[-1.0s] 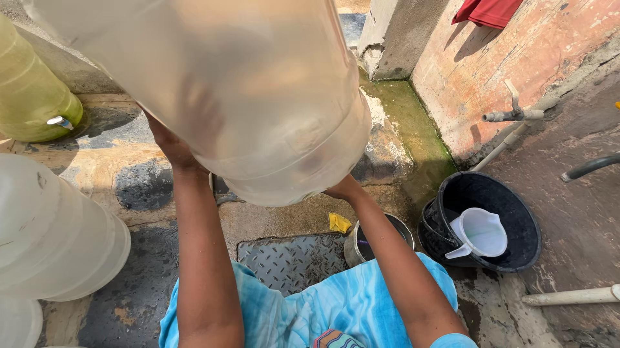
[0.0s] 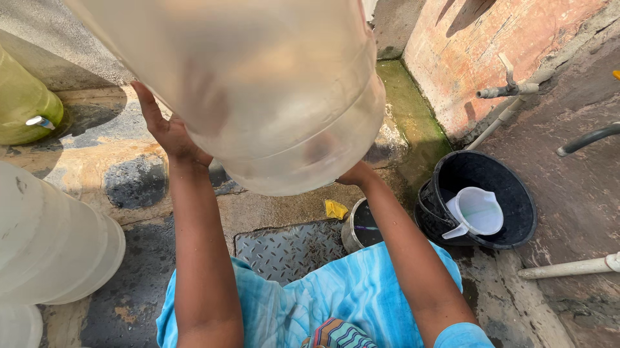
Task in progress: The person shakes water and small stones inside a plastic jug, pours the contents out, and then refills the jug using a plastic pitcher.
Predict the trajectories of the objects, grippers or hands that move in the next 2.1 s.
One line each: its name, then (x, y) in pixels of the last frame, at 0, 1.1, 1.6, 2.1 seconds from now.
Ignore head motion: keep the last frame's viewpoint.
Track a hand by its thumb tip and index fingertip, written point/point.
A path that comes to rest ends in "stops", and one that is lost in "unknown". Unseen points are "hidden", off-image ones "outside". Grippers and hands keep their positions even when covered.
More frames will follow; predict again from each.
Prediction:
large translucent plastic water jug: (247, 72) (234, 78) (400, 50) (213, 72)
left hand: (137, 94)/(184, 63) (130, 98)/(171, 59) (162, 113)/(236, 45) (87, 110)/(141, 50)
right hand: (315, 171)/(317, 137) (313, 155)/(324, 126) (343, 122)/(360, 90) (319, 157)/(340, 124)

